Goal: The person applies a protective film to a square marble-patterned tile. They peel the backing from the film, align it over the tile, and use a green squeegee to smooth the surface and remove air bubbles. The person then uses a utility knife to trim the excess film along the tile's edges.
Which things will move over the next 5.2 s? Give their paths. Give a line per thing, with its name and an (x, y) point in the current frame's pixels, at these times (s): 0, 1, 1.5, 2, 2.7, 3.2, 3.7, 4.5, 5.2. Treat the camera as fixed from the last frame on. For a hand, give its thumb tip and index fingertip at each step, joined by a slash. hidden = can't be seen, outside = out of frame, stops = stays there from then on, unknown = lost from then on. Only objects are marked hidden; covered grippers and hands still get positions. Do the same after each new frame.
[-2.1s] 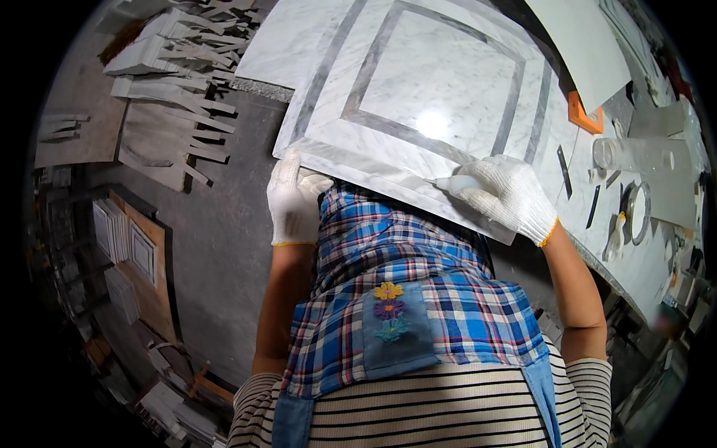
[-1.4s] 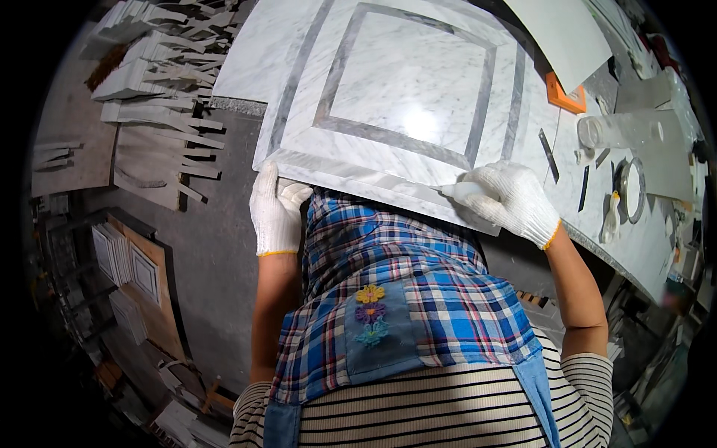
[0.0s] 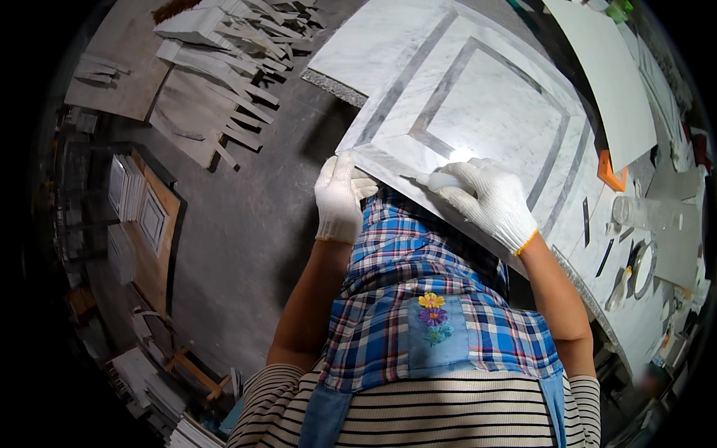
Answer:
small glue bottle with nozzle: (439, 181) (431, 180) (454, 199) (478, 215) (504, 238) (520, 250) (520, 254) (555, 249) (542, 265)
left hand: (344, 157)/(356, 151) (348, 157)/(359, 156) (344, 157)/(356, 157) (341, 156)/(351, 158) (337, 153)/(347, 156) (334, 151)/(342, 154) (346, 166)/(360, 173) (438, 218)/(436, 242) (442, 215)/(436, 234)
right hand: (446, 191)/(448, 175) (436, 186)/(440, 176) (460, 204)/(464, 190) (482, 223)/(485, 206) (507, 245)/(510, 230) (524, 259)/(526, 244) (521, 261)/(522, 247) (554, 255)/(552, 243) (541, 268)/(544, 257)

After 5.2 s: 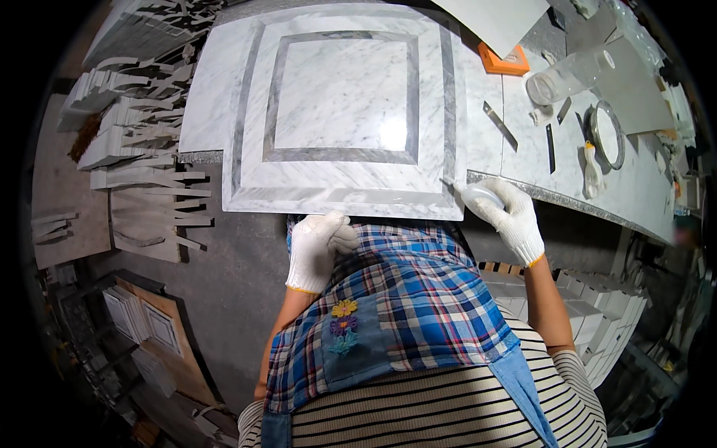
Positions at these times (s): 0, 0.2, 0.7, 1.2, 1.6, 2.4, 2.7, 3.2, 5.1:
small glue bottle with nozzle: (479, 197) (478, 208) (480, 217) (469, 202) (473, 207) (481, 173) (483, 163) (481, 119) (481, 105)
right hand: (477, 202)/(478, 188) (476, 214)/(478, 199) (478, 223)/(482, 207) (468, 209)/(471, 192) (471, 213)/(475, 198) (482, 179)/(487, 168) (484, 167)/(488, 157) (482, 120)/(488, 115) (480, 105)/(489, 110)

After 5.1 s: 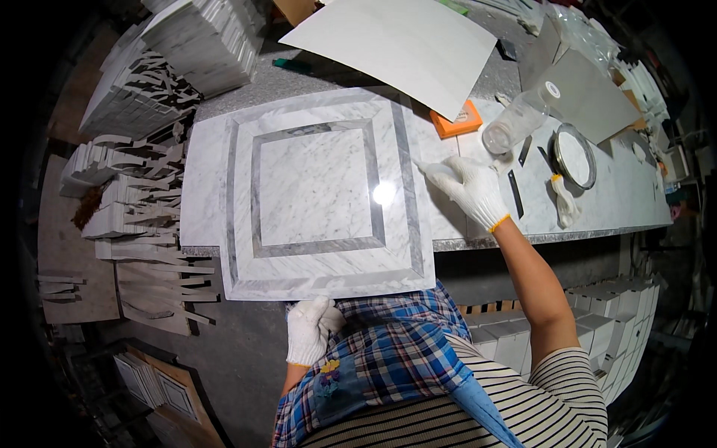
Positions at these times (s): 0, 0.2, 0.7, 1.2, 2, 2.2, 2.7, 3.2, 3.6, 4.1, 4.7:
small glue bottle with nozzle: (439, 172) (440, 178) (442, 192) (441, 204) (446, 224) (446, 228) (449, 246) (451, 256) (456, 243) (482, 200) (488, 181)
right hand: (437, 174)/(448, 173) (437, 181)/(449, 176) (441, 194)/(449, 187) (443, 209)/(450, 197) (446, 228)/(453, 220) (447, 234)/(454, 224) (449, 251)/(455, 238) (451, 261)/(456, 244) (456, 248)/(456, 235) (480, 206)/(487, 197) (482, 184)/(495, 178)

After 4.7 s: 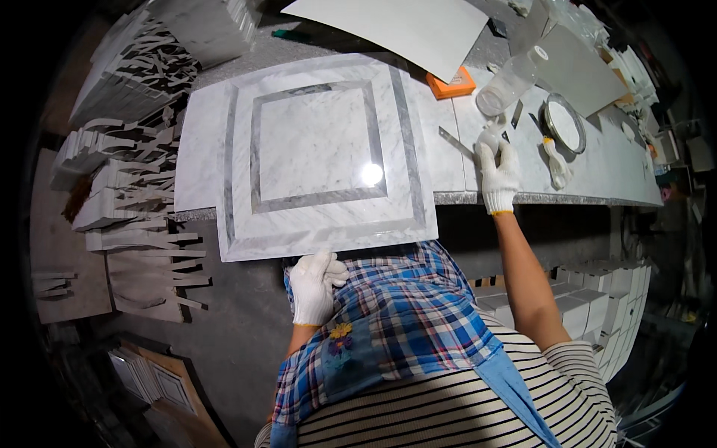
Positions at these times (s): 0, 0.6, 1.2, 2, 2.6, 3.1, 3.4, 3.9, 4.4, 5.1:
small glue bottle with nozzle: (487, 143) (487, 140) (482, 139) (482, 139) (510, 140) (534, 140) stops
clear plastic bottle with white cap: (511, 82) (511, 82) (511, 82) (511, 82) (511, 82) (511, 82) (511, 82) (512, 83) (501, 53) (501, 51)
left hand: (321, 248)/(333, 257) (323, 244)/(336, 252) (315, 248)/(324, 253) (312, 247)/(322, 254) (315, 247)/(328, 256) (312, 245)/(333, 256) (317, 247)/(336, 256) (319, 250)/(337, 256) (321, 253)/(340, 262) (324, 253)/(347, 264)
right hand: (481, 147)/(493, 142) (476, 144)/(490, 141) (468, 148)/(479, 144) (469, 146)/(481, 141) (498, 142)/(506, 139) (526, 143)/(538, 141) (535, 151)/(545, 150) (511, 60)/(538, 51) (506, 28)/(522, 26) (507, 73)/(510, 63)

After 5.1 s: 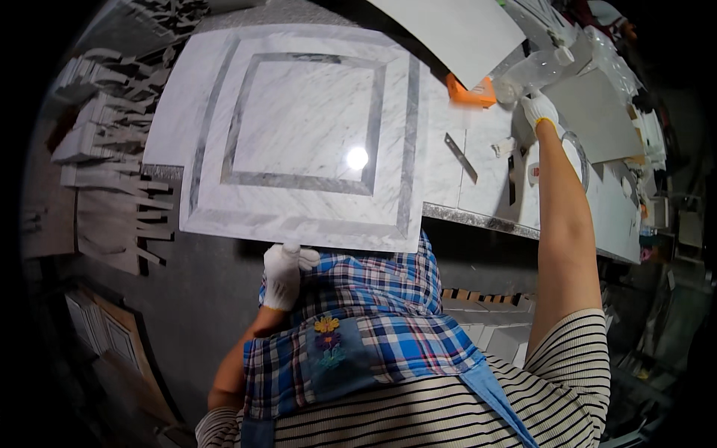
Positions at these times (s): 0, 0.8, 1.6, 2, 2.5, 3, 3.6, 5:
small crumpled white rag: hidden (529, 99) (524, 109) (439, 194) (391, 214) (381, 218) (346, 221) (422, 186)
right hand: (522, 95)/(528, 86) (540, 93)/(542, 89) (535, 121)/(532, 119) (453, 201)/(449, 185) (403, 228)/(398, 216) (392, 234)/(386, 219) (360, 232)/(354, 221) (427, 199)/(425, 183)

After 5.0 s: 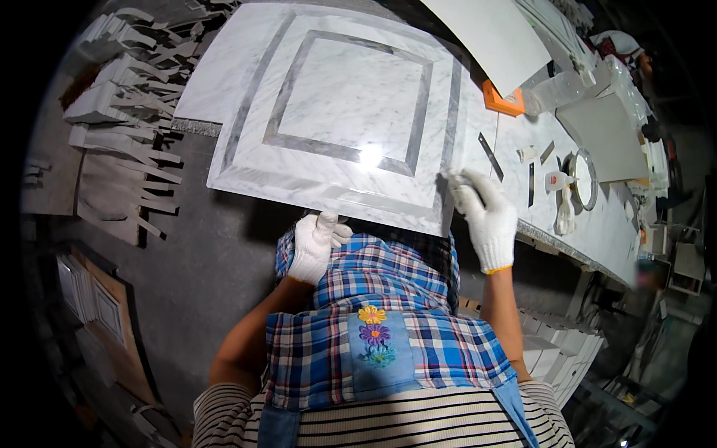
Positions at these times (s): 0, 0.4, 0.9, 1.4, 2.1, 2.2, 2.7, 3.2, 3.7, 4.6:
small crumpled white rag: (454, 179) (439, 195) (500, 186) (478, 165) (542, 150) stops
green utility knife: outside outside outside outside outside outside outside outside outside (503, 178)
left hand: (330, 208)/(341, 230) (321, 211)/(335, 232) (322, 212)/(333, 228) (316, 209)/(332, 229) (314, 207)/(329, 227) (318, 208)/(330, 228) (323, 213)/(335, 233) (341, 228)/(346, 231) (354, 257)/(349, 241) (321, 210)/(329, 228)
right hand: (463, 187)/(462, 173) (453, 207)/(453, 193) (514, 188)/(518, 177) (486, 181)/(493, 164) (492, 171)/(502, 158) (489, 172)/(495, 161) (485, 134)/(488, 122) (363, 8)/outside outside (534, 173)/(538, 159)

